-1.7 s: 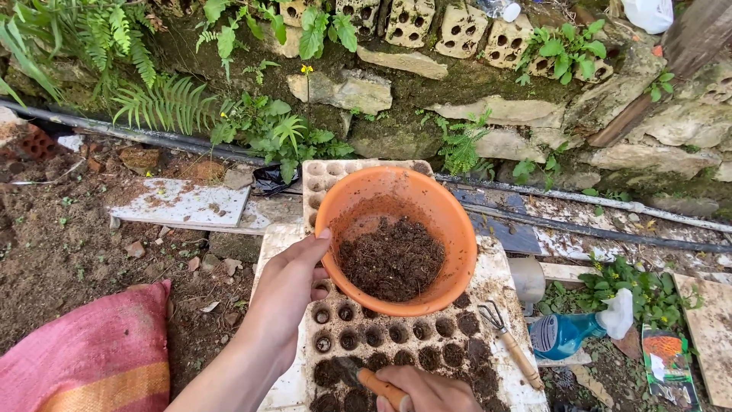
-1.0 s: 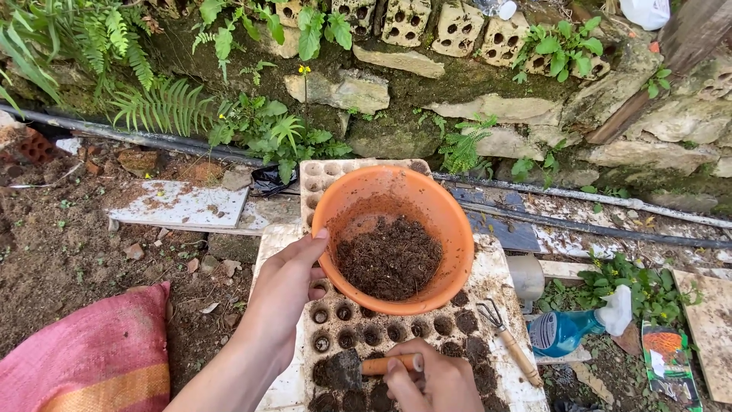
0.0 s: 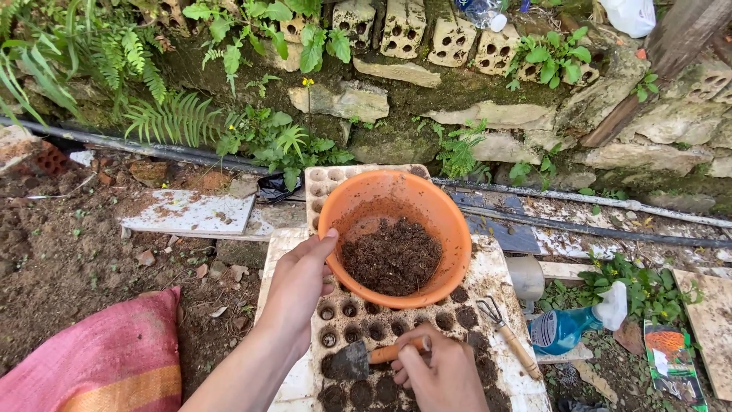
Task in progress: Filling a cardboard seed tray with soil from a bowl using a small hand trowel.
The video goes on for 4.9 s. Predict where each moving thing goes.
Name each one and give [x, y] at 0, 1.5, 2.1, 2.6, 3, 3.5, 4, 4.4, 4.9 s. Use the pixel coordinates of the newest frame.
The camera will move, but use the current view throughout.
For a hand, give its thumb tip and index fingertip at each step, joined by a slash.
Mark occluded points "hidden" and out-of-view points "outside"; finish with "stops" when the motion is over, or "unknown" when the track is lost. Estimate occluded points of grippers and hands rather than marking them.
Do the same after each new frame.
orange plastic bowl of soil: [393, 238] [383, 228] [383, 228] [383, 228] [383, 228] [383, 228] [390, 235] [419, 260] [422, 260]
small hand trowel with wooden handle: [377, 355] [415, 353] [412, 364] [425, 380] [436, 368] [501, 302] [489, 262] [435, 286] [453, 299]
right hand: [409, 350]/[393, 354] [441, 336]/[420, 344] [429, 350]/[419, 359] [441, 361]/[424, 356] [462, 346]/[449, 359] [567, 308]/[542, 299] [506, 257]/[510, 258] [450, 299]/[442, 280] [461, 306]/[450, 293]

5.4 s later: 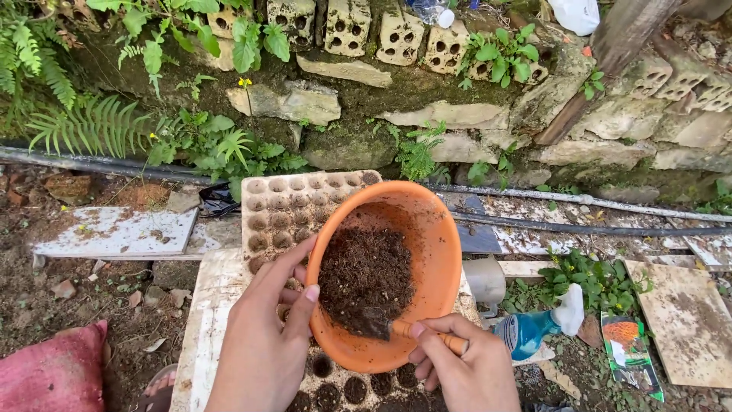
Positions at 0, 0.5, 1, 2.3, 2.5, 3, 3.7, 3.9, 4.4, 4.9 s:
orange plastic bowl of soil: [383, 276] [381, 271] [383, 272] [381, 264] [382, 264] [380, 264] [356, 259] [342, 255] stops
small hand trowel with wooden handle: [405, 328] [398, 320] [392, 319] [404, 313] [397, 309] [406, 316] [469, 322] [486, 349] [462, 361] [476, 352]
left hand: [313, 296]/[318, 240] [324, 291]/[319, 236] [323, 288]/[325, 236] [329, 284]/[319, 230] [333, 287]/[326, 230] [325, 289]/[315, 231] [283, 282]/[273, 237] [279, 274]/[271, 256] [284, 260]/[273, 254] [280, 261]/[277, 256]
right hand: [415, 327]/[409, 337] [427, 320]/[416, 330] [402, 332]/[394, 318] [432, 307]/[433, 334] [426, 302]/[435, 325] [428, 313]/[413, 319] [497, 299]/[512, 327] [508, 320]/[538, 353] [470, 335]/[490, 363] [484, 359]/[480, 347]

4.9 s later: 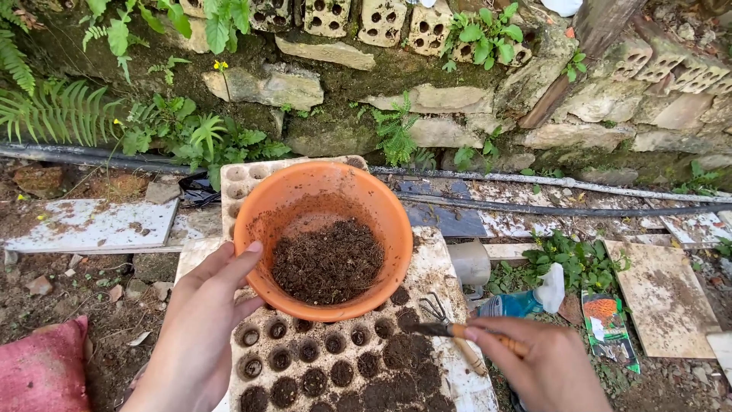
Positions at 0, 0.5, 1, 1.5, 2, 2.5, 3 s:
small hand trowel with wooden handle: [460, 331] [439, 369] [424, 380] [425, 375] [439, 363] [451, 354] [443, 340]
right hand: [468, 337]/[464, 326] [453, 380]/[452, 366] [440, 389]/[440, 379] [445, 387]/[444, 382] [455, 381]/[454, 384] [460, 344]/[459, 357] [446, 323]/[445, 341]

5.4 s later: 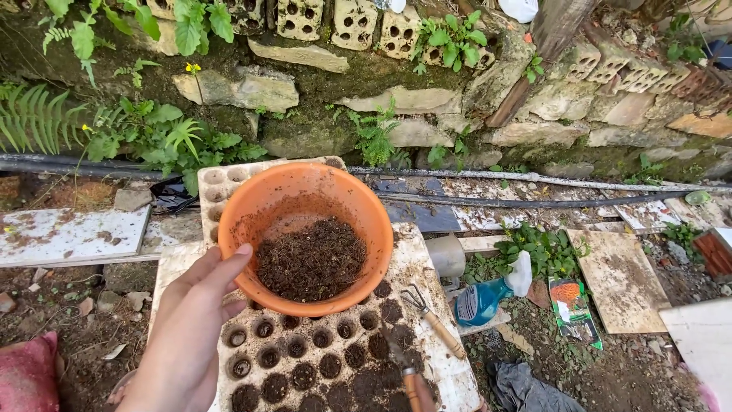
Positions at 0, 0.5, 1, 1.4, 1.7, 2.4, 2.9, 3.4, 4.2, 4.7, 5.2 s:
small hand trowel with wooden handle: hidden [437, 332] [423, 342] [421, 337] [435, 335] [431, 334] [428, 334] [420, 338] [430, 334] [410, 319] [441, 331]
left hand: [250, 248]/[236, 249] [250, 248]/[224, 246] [249, 249]/[249, 241] [248, 249]/[253, 246] [251, 250]/[245, 246] [252, 253]/[247, 248] [251, 253]/[243, 248] [249, 254]/[249, 247] [251, 254]/[242, 245] [250, 253]/[238, 246] [249, 253]/[248, 250]

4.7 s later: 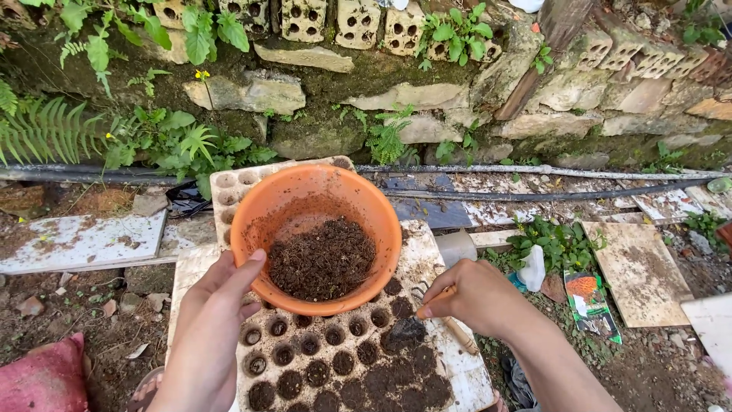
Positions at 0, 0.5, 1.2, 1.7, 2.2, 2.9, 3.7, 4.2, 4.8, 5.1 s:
small hand trowel with wooden handle: [422, 314] [453, 325] [438, 354] [412, 379] [427, 367] [426, 369] [443, 327] [446, 332] stops
right hand: [417, 312]/[416, 308] [450, 332]/[461, 336] [440, 369]/[432, 349] [408, 393]/[419, 376] [420, 386]/[421, 376] [415, 411]/[428, 374] [443, 332]/[442, 320] [443, 333]/[443, 327] [441, 337]/[443, 333] [443, 336]/[448, 331]

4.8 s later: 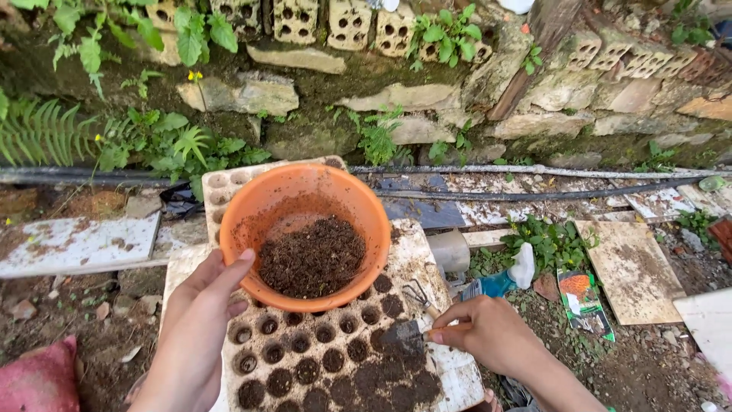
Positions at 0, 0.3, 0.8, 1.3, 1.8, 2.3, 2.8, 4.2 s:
orange plastic bowl of soil: [305, 237] [305, 241] [307, 243] [352, 259] [351, 257] [352, 252] [357, 253] [311, 238]
small hand trowel with wooden handle: [428, 334] [432, 333] [458, 281] [363, 299] [354, 304] [370, 306] [371, 280] [413, 330]
left hand: [253, 253]/[235, 250] [251, 258]/[228, 253] [247, 291]/[241, 266] [290, 307]/[286, 272] [295, 309]/[292, 274] [304, 299]/[299, 265] [322, 297]/[319, 261] [253, 267]/[244, 257]
right hand: [431, 337]/[434, 334] [433, 336]/[438, 332] [468, 295]/[467, 282] [369, 316]/[357, 296] [364, 318]/[352, 305] [376, 321]/[367, 304] [378, 281]/[369, 279] [410, 340]/[411, 332]

